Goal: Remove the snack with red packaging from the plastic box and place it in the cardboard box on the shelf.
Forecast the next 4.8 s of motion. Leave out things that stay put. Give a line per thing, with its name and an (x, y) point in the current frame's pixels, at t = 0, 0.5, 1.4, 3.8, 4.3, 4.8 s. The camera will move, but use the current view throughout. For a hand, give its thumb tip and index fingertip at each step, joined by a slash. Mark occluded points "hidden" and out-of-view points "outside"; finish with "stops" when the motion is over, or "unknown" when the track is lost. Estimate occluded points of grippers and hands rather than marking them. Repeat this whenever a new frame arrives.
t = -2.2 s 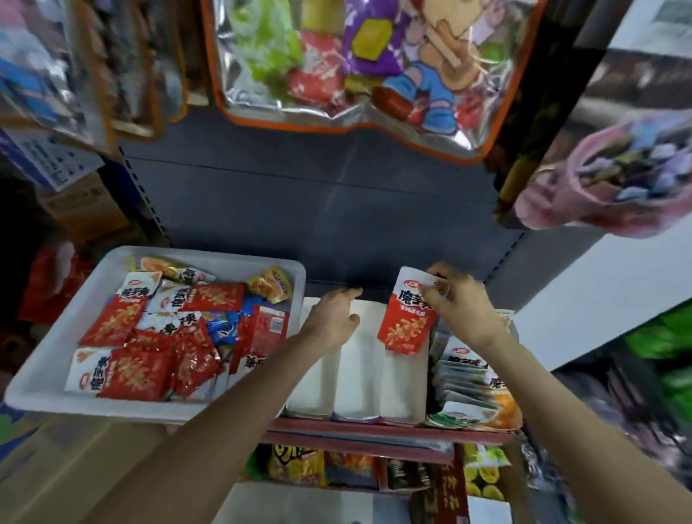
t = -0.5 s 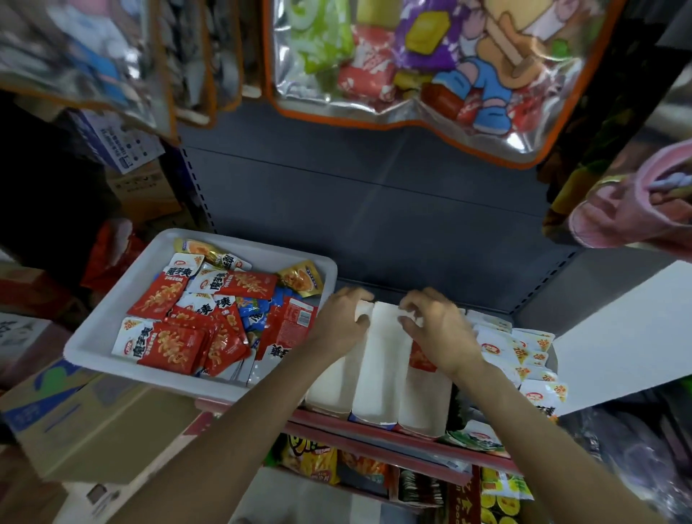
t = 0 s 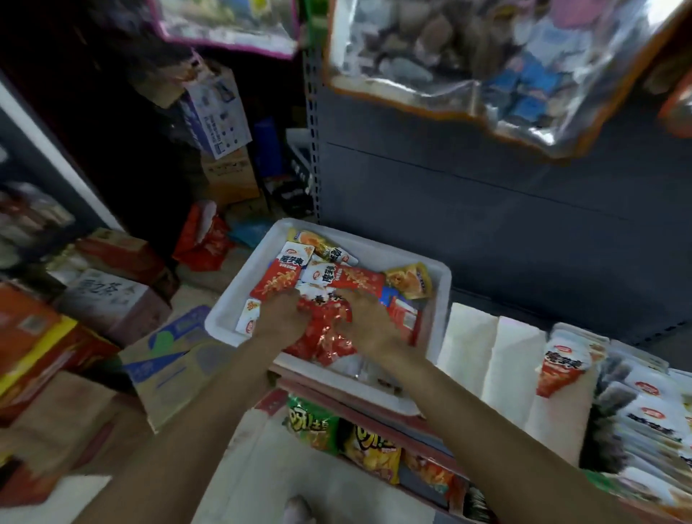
red and white snack packet: (296, 333) (283, 331) (469, 317) (552, 375) stops
red and white snack packet: hidden hidden (287, 330) (287, 330) (297, 328) (387, 321)
left hand: (304, 308)/(301, 300) (275, 305)/(275, 295) (451, 300)/(450, 300) unknown
right hand: (332, 318)/(334, 289) (308, 330)/(308, 303) (483, 292)/(496, 260) (300, 338)/(311, 302) (331, 320)/(331, 319) (394, 316)/(394, 292)

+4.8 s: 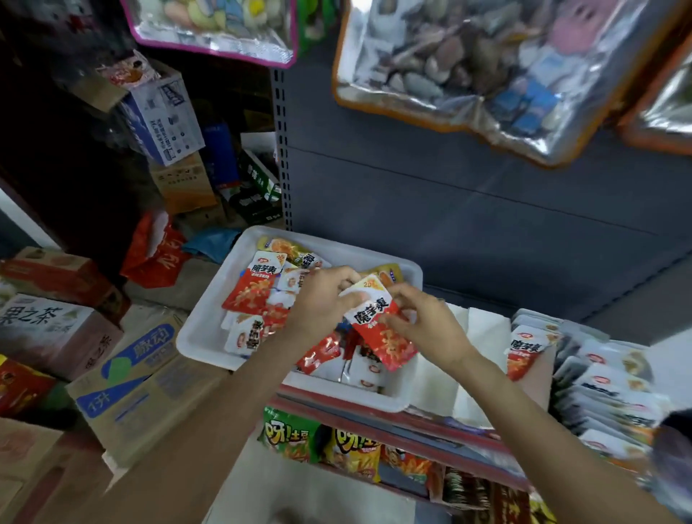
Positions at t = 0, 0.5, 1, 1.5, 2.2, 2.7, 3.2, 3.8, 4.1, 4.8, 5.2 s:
red and white snack packet: (378, 322) (571, 332) (560, 349) (541, 362) (530, 363) (530, 363) (530, 363) (530, 363) (530, 363) hidden hidden
red and white snack packet: hidden (288, 340) (288, 340) (288, 340) (288, 340) (288, 340) (290, 338) (396, 314) (543, 308) (540, 362) (536, 369)
left hand: (367, 294)/(365, 290) (487, 327)/(481, 298) (495, 345)/(486, 299) (493, 345)/(486, 301) (463, 322)/(462, 294) (291, 327)/(276, 311) (250, 329)/(237, 313) (385, 281)/(382, 277) (480, 314)/(474, 294) (493, 331)/(485, 297) (483, 327)/(480, 300)
right hand: (381, 316)/(379, 293) (572, 320)/(571, 275) (567, 321)/(560, 309) (566, 340)/(548, 325) (493, 319)/(487, 305) (325, 334)/(319, 294) (315, 348)/(312, 310) (407, 295)/(398, 278) (562, 295)/(564, 287) (559, 334)/(548, 317) (544, 332)/(534, 315)

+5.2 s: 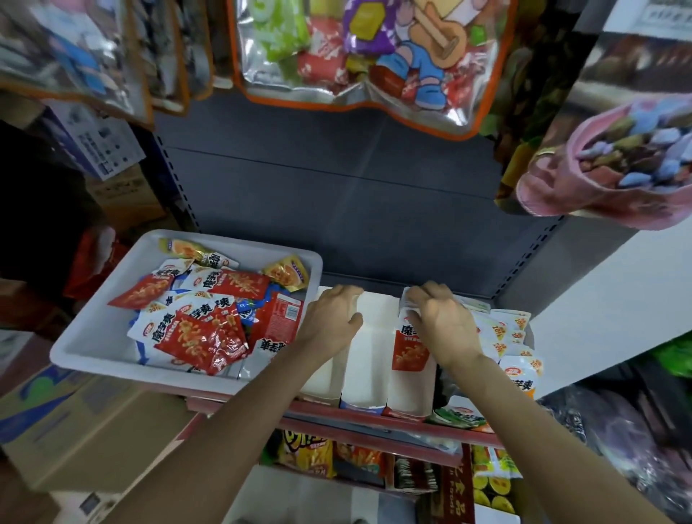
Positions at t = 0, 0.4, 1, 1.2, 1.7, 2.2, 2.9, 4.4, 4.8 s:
red and white snack packet: (186, 337) (186, 337) (186, 337) (192, 341) (269, 303) (420, 310) (419, 337) (407, 351) (407, 351)
red and white snack packet: hidden hidden hidden hidden hidden (219, 336) (219, 336) (199, 309) (281, 284)
left hand: (359, 308)/(359, 282) (243, 302)/(243, 287) (153, 328)/(148, 318) (155, 318)/(153, 319) (264, 272)/(264, 265) (409, 283)/(407, 280) (402, 304)/(407, 298) (187, 297)/(178, 299) (270, 264)/(263, 262)
right hand: (414, 307)/(409, 292) (270, 311)/(264, 280) (211, 351)/(210, 311) (203, 350)/(214, 312) (293, 282)/(280, 259) (444, 290)/(434, 275) (443, 303)/(436, 306) (213, 309)/(219, 312) (298, 275)/(292, 258)

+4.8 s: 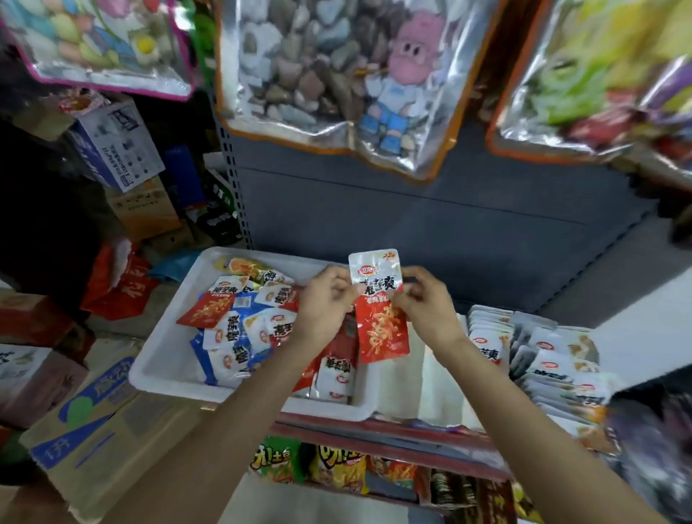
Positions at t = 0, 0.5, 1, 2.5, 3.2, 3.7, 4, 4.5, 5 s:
red and white snack packet: (379, 306) (511, 320) (515, 331) (489, 375) (489, 375) (489, 375) (489, 375) hidden hidden
red and white snack packet: (281, 327) (281, 327) (281, 327) (294, 348) (357, 312) (504, 324) (502, 348) (491, 376) (486, 379)
left hand: (362, 285)/(357, 283) (491, 301)/(482, 301) (500, 312)/(491, 308) (273, 338)/(267, 326) (345, 297)/(340, 294) (493, 315)/(505, 273) (493, 325)/(504, 312) (486, 335)/(487, 323) (357, 310)/(359, 313)
right hand: (388, 296)/(389, 280) (521, 314)/(528, 267) (535, 311)/(531, 298) (296, 351)/(297, 337) (369, 306)/(376, 256) (523, 321)/(538, 286) (519, 329)/(528, 314) (512, 335)/(503, 317) (400, 328)/(396, 321)

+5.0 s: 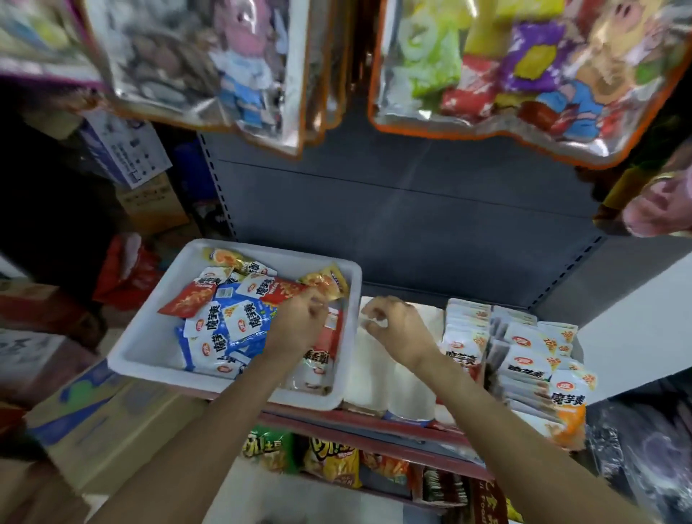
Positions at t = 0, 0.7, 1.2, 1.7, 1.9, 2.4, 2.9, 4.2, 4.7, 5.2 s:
red and white snack packet: (271, 288) (271, 295) (269, 294) (367, 308) (430, 315) (468, 338) (458, 372) (452, 386) stops
red and white snack packet: (194, 294) (194, 294) (194, 294) (194, 294) (194, 294) (194, 294) (194, 294) (196, 286) (238, 292) (387, 304)
left hand: (322, 300)/(326, 304) (243, 330)/(238, 312) (247, 287)/(238, 281) (336, 289)/(337, 271) (402, 294)/(407, 277) (457, 313)/(458, 309) (453, 330)/(457, 322) (185, 304)/(194, 297) (213, 294)/(226, 295) (370, 329)/(365, 280)
right hand: (365, 319)/(362, 313) (284, 325)/(283, 289) (285, 319)/(266, 291) (367, 290)/(386, 233) (431, 305)/(438, 245) (487, 319)/(490, 309) (482, 327)/(468, 311) (246, 339)/(251, 304) (262, 262)/(259, 273) (404, 300)/(408, 256)

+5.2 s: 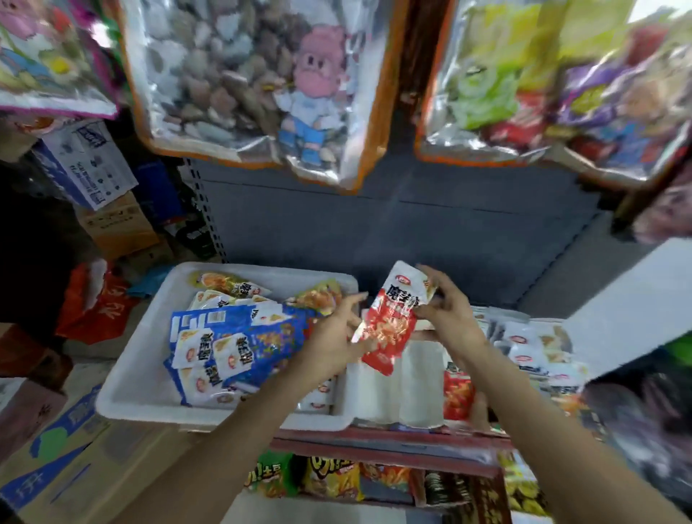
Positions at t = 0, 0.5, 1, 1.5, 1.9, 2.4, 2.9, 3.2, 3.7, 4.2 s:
red and white snack packet: (394, 317) (482, 336) (471, 366) (469, 390) (460, 381) (460, 381) (460, 381) (460, 381) (460, 381) hidden
red and white snack packet: (320, 349) (320, 349) (320, 349) (320, 349) (320, 349) (314, 343) (310, 338) (337, 330) (457, 311) (475, 373)
left hand: (379, 343)/(369, 294) (452, 358)/(443, 325) (425, 360)/(406, 307) (419, 351)/(404, 307) (315, 345)/(314, 328) (251, 374)/(250, 332) (272, 333)/(257, 307) (310, 318)/(306, 299) (419, 318)/(398, 293) (439, 348)/(430, 328)
right hand: (410, 311)/(411, 268) (488, 311)/(483, 305) (481, 333)/(479, 335) (465, 333)/(457, 321) (346, 333)/(338, 323) (294, 376)/(314, 347) (333, 326)/(321, 321) (359, 322)/(348, 316) (493, 294)/(495, 301) (485, 331)/(480, 325)

